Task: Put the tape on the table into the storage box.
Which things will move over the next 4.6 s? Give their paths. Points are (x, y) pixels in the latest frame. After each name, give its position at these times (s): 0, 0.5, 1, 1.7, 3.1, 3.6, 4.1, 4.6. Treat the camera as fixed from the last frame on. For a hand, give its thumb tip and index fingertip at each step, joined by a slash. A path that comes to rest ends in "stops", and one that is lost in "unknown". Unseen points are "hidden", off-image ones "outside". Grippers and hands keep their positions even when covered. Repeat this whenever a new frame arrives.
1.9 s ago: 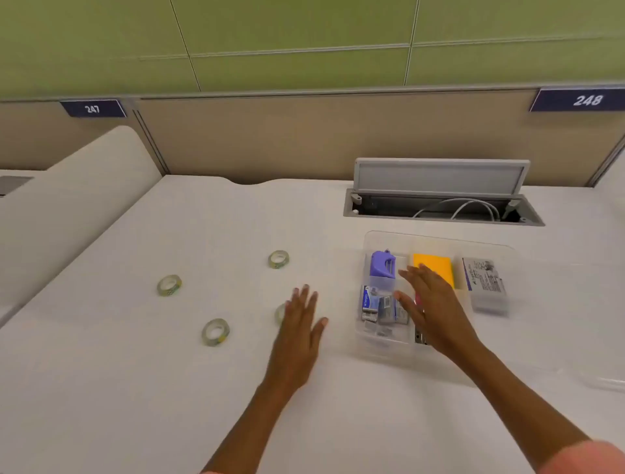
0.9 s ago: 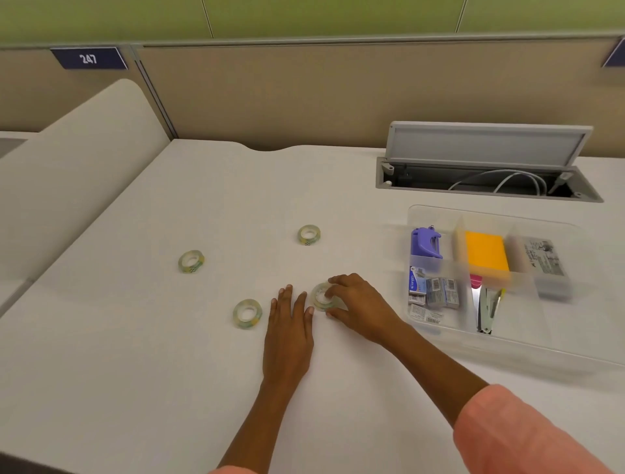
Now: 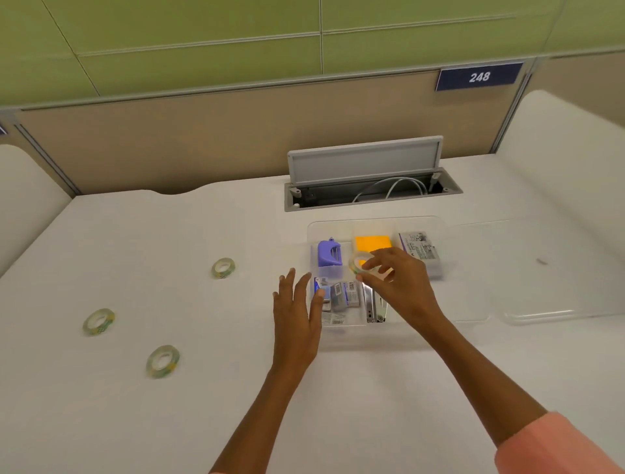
small clear tape roll: (362, 265) (428, 285) (425, 286) (425, 288) hidden hidden hidden (421, 287)
small clear tape roll: (224, 268) (224, 268) (224, 268) (224, 268) (222, 267) (250, 276) (389, 249) (442, 281)
left hand: (321, 292)/(310, 270) (343, 304)/(320, 274) (343, 305)/(320, 276) (354, 306)/(322, 280) (236, 312)/(221, 307) (241, 314)/(224, 306) (355, 275)/(344, 255) (362, 293)/(345, 270)
right hand: (361, 274)/(369, 268) (424, 293)/(429, 288) (421, 296)/(421, 287) (426, 291)/(425, 278) (233, 282)/(227, 263) (246, 284)/(248, 268) (384, 262)/(386, 233) (445, 300)/(441, 272)

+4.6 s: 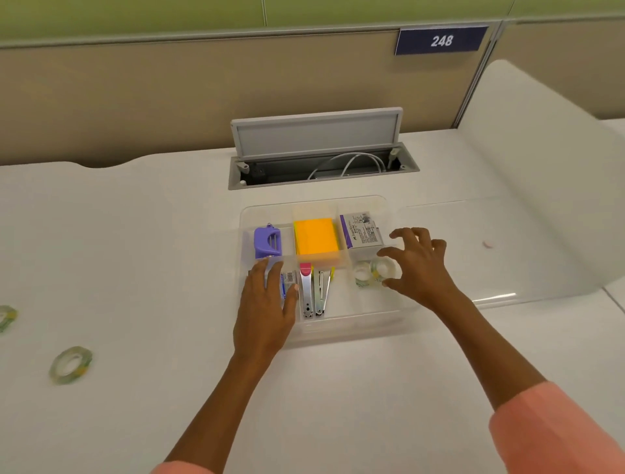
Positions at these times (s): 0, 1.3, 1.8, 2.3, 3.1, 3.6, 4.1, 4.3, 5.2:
small clear tape roll: (70, 365) (70, 365) (70, 365) (70, 365) (82, 357) (158, 287) (341, 250) (375, 268) (391, 294)
left hand: (295, 285)/(279, 259) (296, 285)/(279, 266) (219, 316)/(212, 301) (164, 353)/(161, 336) (191, 357)/(178, 342) (173, 335)/(176, 316) (283, 287)/(276, 266) (303, 283)/(294, 264) (310, 288)/(285, 262)
right hand: (386, 289)/(384, 259) (385, 287)/(385, 274) (301, 269)/(298, 260) (134, 335)/(128, 324) (92, 359)/(88, 353) (162, 300)/(164, 287) (338, 268)/(338, 234) (371, 284)/(375, 245) (391, 302)/(381, 276)

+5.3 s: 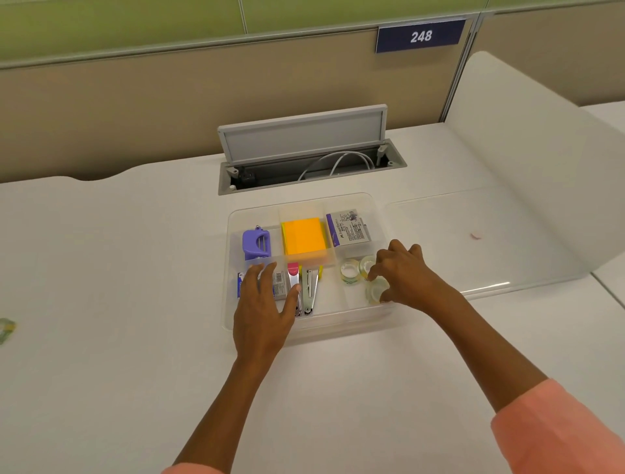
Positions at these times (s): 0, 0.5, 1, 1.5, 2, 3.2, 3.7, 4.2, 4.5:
small clear tape roll: (4, 330) (4, 330) (4, 330) (4, 330) (4, 330) (98, 298) (189, 260) (363, 261) (361, 288)
left hand: (296, 287)/(271, 263) (295, 288)/(271, 263) (292, 284)/(271, 262) (184, 320)/(175, 304) (100, 339)/(90, 327) (102, 337)/(94, 323) (156, 306)/(148, 292) (291, 270)/(288, 249) (316, 269)/(314, 252)
right hand: (380, 296)/(368, 272) (388, 279)/(371, 277) (375, 275)/(366, 273) (236, 290)/(219, 271) (83, 323)/(71, 304) (97, 308)/(99, 297) (191, 273)/(190, 239) (362, 282)/(361, 242) (360, 305)/(351, 264)

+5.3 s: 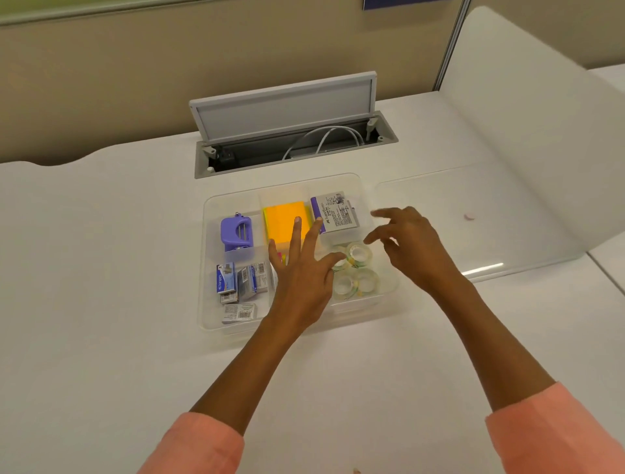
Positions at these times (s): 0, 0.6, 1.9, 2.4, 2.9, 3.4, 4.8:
left hand: (335, 262)/(345, 256) (345, 272)/(347, 269) (344, 276)/(339, 265) (344, 277)/(343, 266) (340, 280)/(340, 275) (338, 274)/(335, 276) (346, 272)/(337, 247)
right hand: (387, 244)/(366, 242) (374, 274)/(358, 268) (351, 263)/(359, 260) (368, 274)/(374, 264) (365, 273)/(377, 269) (366, 273)/(373, 268) (413, 246)/(416, 229)

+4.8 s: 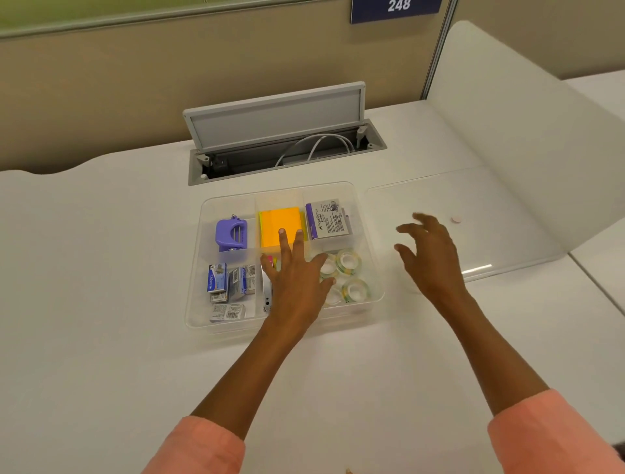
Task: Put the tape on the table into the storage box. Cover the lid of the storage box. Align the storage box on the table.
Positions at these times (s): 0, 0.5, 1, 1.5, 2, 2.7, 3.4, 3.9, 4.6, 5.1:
clear plastic lid: (454, 224) (454, 228) (454, 227) (362, 204) (274, 137) (293, 229) (277, 248) (277, 251) (273, 245) (273, 245)
left hand: (335, 274)/(327, 250) (341, 313)/(317, 252) (337, 269)/(318, 235) (336, 213)/(341, 188) (188, 181)/(182, 168) (195, 240)/(192, 223) (193, 260)/(184, 254) (178, 287)/(192, 311) (190, 310)/(197, 316) (186, 310)/(198, 312)
right hand: (400, 249)/(402, 232) (400, 278)/(398, 265) (401, 242)/(396, 227) (379, 219)/(378, 192) (373, 219)/(389, 183) (390, 240)/(393, 226) (364, 246)/(373, 238) (369, 254)/(380, 276) (374, 258)/(374, 266) (376, 266)/(376, 266)

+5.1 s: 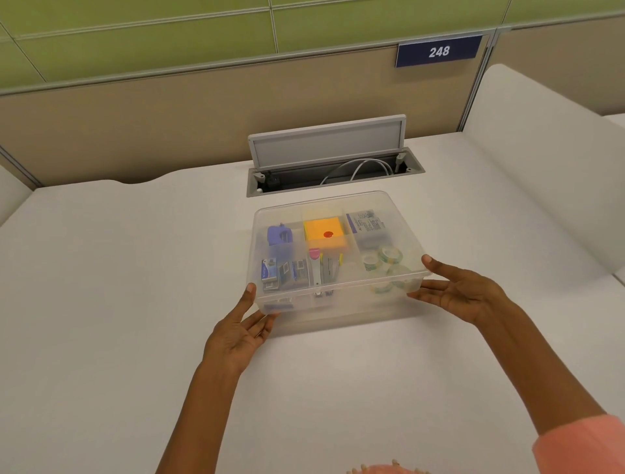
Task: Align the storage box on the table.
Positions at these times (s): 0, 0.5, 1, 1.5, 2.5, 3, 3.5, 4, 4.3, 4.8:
clear plastic lid: (330, 240) (332, 248) (331, 249) (333, 255) (335, 253) (332, 254) (330, 248) stops
left hand: (255, 289)/(259, 296) (262, 285)/(264, 302) (251, 261)/(254, 279) (261, 210)/(256, 228) (259, 206)/(262, 221) (258, 216)/(252, 227) (253, 272)/(257, 272) (250, 269)/(246, 268) (295, 291)/(275, 266) (312, 305)/(291, 270)
right hand: (420, 265)/(418, 268) (423, 254)/(415, 272) (408, 240)/(407, 257) (385, 199)/(388, 212) (384, 187)/(382, 204) (387, 200)/(385, 201) (405, 239)/(407, 247) (404, 242)/(413, 246) (411, 265)/(418, 259) (408, 262)/(415, 256)

